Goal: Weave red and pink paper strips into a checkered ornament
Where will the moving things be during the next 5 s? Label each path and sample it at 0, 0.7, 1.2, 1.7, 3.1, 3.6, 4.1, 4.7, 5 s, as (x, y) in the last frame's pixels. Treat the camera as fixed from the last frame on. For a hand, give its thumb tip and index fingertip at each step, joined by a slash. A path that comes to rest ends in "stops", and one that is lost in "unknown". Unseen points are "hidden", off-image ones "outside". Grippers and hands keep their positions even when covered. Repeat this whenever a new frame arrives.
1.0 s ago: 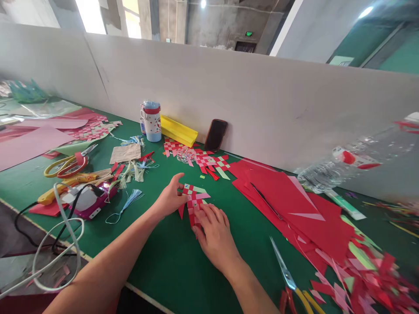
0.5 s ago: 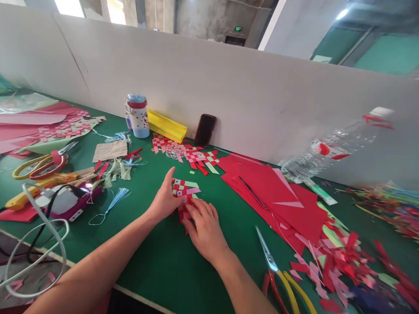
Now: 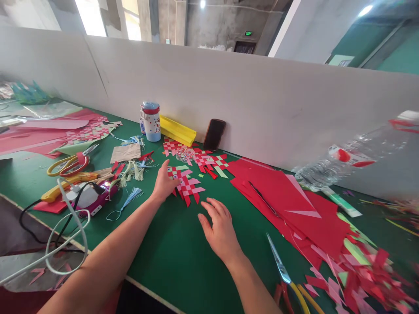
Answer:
red and pink woven paper piece: (188, 188) (189, 183) (187, 183) (186, 181) (187, 184) (187, 184) (200, 183) (203, 195) (201, 193)
left hand: (179, 179)/(170, 159) (196, 194)/(202, 183) (204, 214)/(201, 191) (205, 216)/(202, 190) (214, 259)/(221, 237) (204, 276)/(228, 241) (209, 215)/(210, 196) (197, 197)/(204, 194) (195, 189)/(196, 182)
right hand: (201, 213)/(200, 203) (208, 210)/(203, 204) (210, 193)/(208, 187) unknown

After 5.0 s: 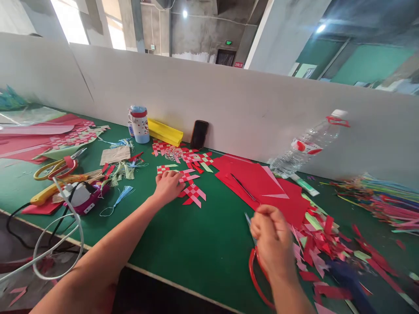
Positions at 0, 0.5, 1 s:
left hand: (183, 183)/(184, 177) (194, 193)/(186, 190) (190, 190)/(187, 191)
right hand: (257, 213)/(257, 214) (213, 225)/(205, 223) (215, 224)/(206, 224)

